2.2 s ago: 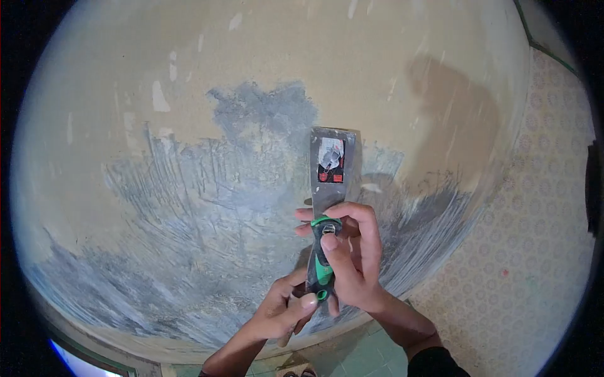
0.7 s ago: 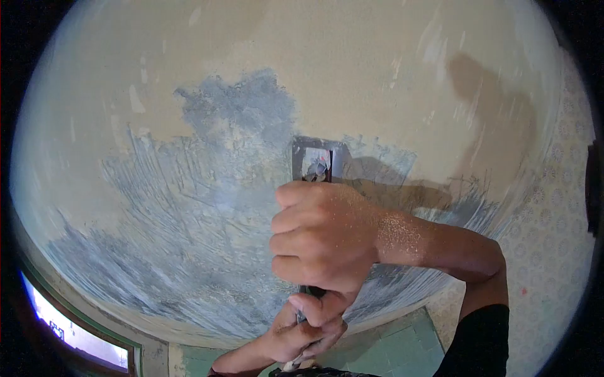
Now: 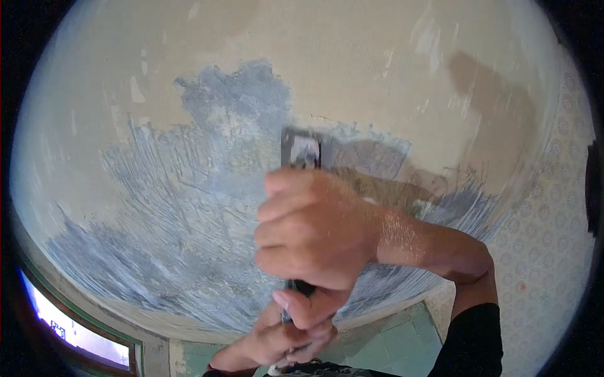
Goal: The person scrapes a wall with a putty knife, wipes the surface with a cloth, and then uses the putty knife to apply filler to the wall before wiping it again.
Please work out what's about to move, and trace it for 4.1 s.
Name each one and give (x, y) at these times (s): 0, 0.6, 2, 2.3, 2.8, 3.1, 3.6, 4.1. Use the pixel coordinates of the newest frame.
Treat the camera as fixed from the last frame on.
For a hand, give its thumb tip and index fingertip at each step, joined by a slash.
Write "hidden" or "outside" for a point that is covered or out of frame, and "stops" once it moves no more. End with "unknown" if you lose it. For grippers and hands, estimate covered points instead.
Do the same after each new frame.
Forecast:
putty knife with green and black handle: (299, 217) (296, 218) (291, 201) (293, 198) (294, 191) (293, 196) (289, 192) (280, 187)
small folded white and tan cloth: (277, 369) hidden (263, 365) (261, 366) (262, 364) (263, 372) (259, 373) (250, 361)
left hand: (320, 324)/(313, 334) (318, 322)/(312, 326) (315, 299)/(312, 309) (313, 304)/(298, 323) (314, 298)/(308, 307) (311, 300)/(308, 310) (306, 301)/(299, 321) (294, 297)/(291, 312)
right hand: (292, 286)/(304, 259) (286, 281)/(300, 253) (277, 266)/(294, 237) (282, 265)/(295, 237) (272, 258)/(293, 233) (277, 259)/(297, 232) (270, 257)/(290, 228) (267, 251)/(282, 222)

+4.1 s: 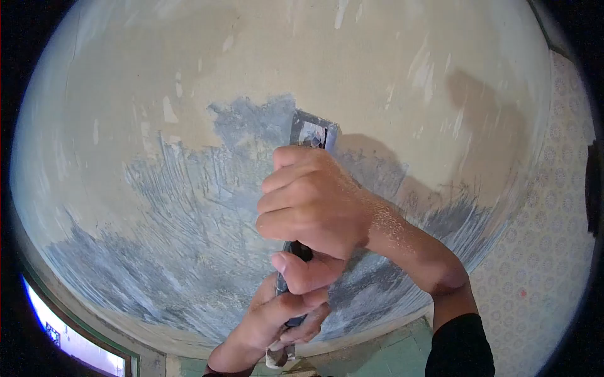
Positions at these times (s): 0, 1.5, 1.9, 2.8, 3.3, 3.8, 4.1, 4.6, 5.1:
putty knife with green and black handle: (304, 203) (299, 200) (292, 218) (292, 210) (290, 199) (292, 193) (294, 190) (292, 187) (297, 188)
small folded white and tan cloth: (277, 356) (279, 357) (274, 359) (265, 364) (267, 357) (270, 351) (273, 356) (273, 360) (279, 359)
left hand: (316, 295)/(312, 310) (313, 308)/(303, 320) (303, 307)/(295, 318) (304, 299)/(296, 312) (303, 299)/(297, 309) (301, 307)/(297, 313) (307, 307)/(321, 259) (310, 294)/(301, 313) (315, 284)/(303, 314)
right hand: (292, 257)/(306, 232) (287, 262)/(298, 236) (285, 278)/(291, 246) (274, 267)/(287, 244) (279, 253)/(288, 228) (283, 253)/(293, 226) (287, 271)/(291, 233) (280, 256)/(291, 231) (289, 260)/(296, 227)

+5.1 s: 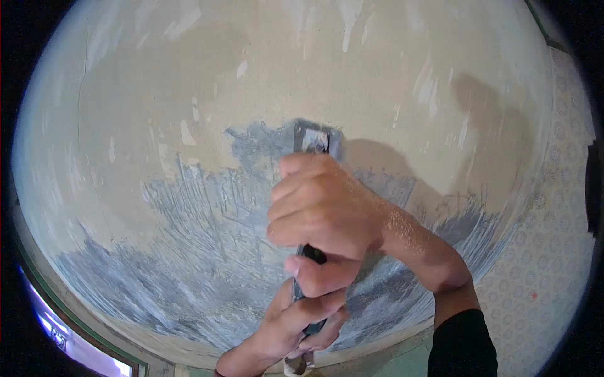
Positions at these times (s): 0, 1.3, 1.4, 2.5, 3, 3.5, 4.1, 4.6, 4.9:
putty knife with green and black handle: (312, 207) (306, 193) (307, 220) (302, 197) (305, 244) (365, 343) (328, 348) (343, 346) (347, 334)
small folded white and tan cloth: (296, 365) (296, 355) (296, 356) (297, 362) (262, 365) (293, 353) (313, 344) (318, 352) (314, 347)
left hand: (330, 295)/(319, 323) (319, 290)/(316, 309) (335, 316)/(326, 335) (315, 282)/(306, 317) (296, 336)/(306, 329) (227, 339)/(232, 351) (300, 327)/(298, 326) (315, 355)/(318, 352) (314, 350)/(314, 347)
right hand: (306, 274)/(312, 244) (299, 256)/(314, 227) (299, 266)/(314, 238) (293, 255)/(308, 226) (292, 291)/(308, 272) (369, 339)/(363, 344) (313, 357)/(311, 346) (327, 356)/(327, 346) (326, 350)/(328, 345)

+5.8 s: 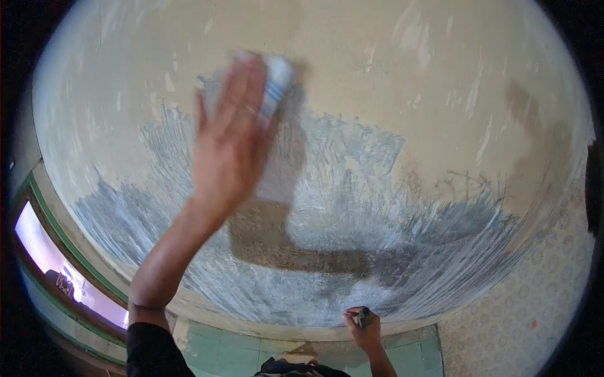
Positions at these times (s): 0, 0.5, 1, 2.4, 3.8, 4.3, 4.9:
putty knife with green and black handle: (362, 317) (367, 313) (366, 317) (334, 230) (319, 198) (324, 195) (325, 193)
small folded white and tan cloth: (264, 87) (222, 99) (245, 87) hidden hidden hidden hidden
left hand: (282, 149)/(295, 100) (238, 147)/(254, 106) (248, 140)/(268, 98) (297, 224)/(327, 195) (292, 193)/(329, 172) (294, 194)/(335, 168) (298, 198)/(338, 170)
right hand: (343, 317)/(346, 313) (351, 310)/(351, 314) (359, 316)/(360, 314) (316, 255)/(312, 241) (296, 243)/(340, 198) (302, 244)/(345, 194) (307, 246)/(348, 197)

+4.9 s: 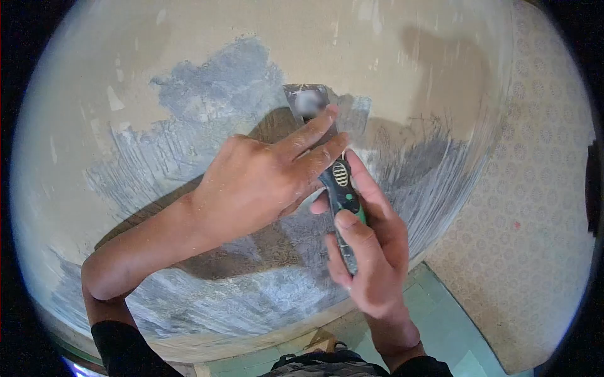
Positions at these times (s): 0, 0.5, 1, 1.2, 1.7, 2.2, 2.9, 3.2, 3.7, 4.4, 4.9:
putty knife with green and black handle: (334, 165) (336, 164) (341, 159) (344, 161) (337, 159) (339, 156) (345, 163) (345, 160) (342, 158) (344, 154) (340, 151)
left hand: (299, 182)/(338, 139) (301, 183)/(338, 140) (305, 178)/(340, 135) (307, 178)/(340, 136) (303, 179)/(338, 136) (301, 176)/(339, 136) (305, 177)/(344, 135) (308, 178)/(341, 135) (303, 176)/(338, 130) (302, 173)/(339, 128) (299, 170)/(341, 124)
right hand: (349, 218)/(355, 161) (352, 216)/(355, 162) (354, 213)/(358, 152) (355, 212)/(355, 155) (350, 214)/(355, 154) (351, 210)/(356, 150) (361, 213)/(363, 152) (362, 214)/(362, 150) (358, 213)/(357, 144) (351, 205)/(355, 144) (360, 205)/(360, 139)

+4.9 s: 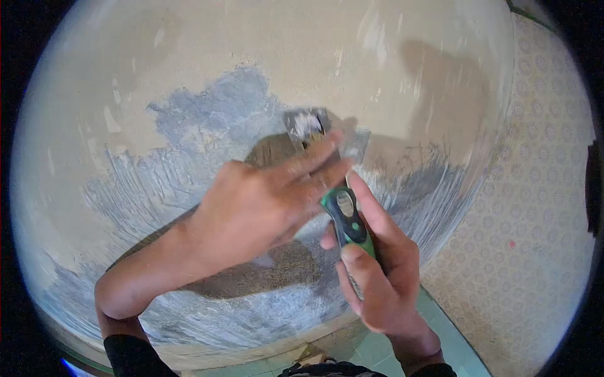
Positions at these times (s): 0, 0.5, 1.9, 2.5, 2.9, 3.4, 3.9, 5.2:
putty knife with green and black handle: (336, 190) (331, 185) (325, 178) (329, 185) (324, 172) (319, 169) (333, 187) (328, 176)
left hand: (295, 204)/(339, 163) (296, 199)/(335, 156) (294, 196)/(333, 152) (288, 200)/(334, 155) (285, 196)/(329, 152) (282, 189)/(326, 142) (290, 204)/(334, 158) (284, 196)/(331, 150)
right hand: (353, 246)/(357, 179) (349, 246)/(354, 179) (346, 240)/(354, 169) (341, 242)/(348, 172) (345, 235)/(347, 166) (336, 231)/(343, 160) (348, 246)/(351, 173) (337, 245)/(348, 171)

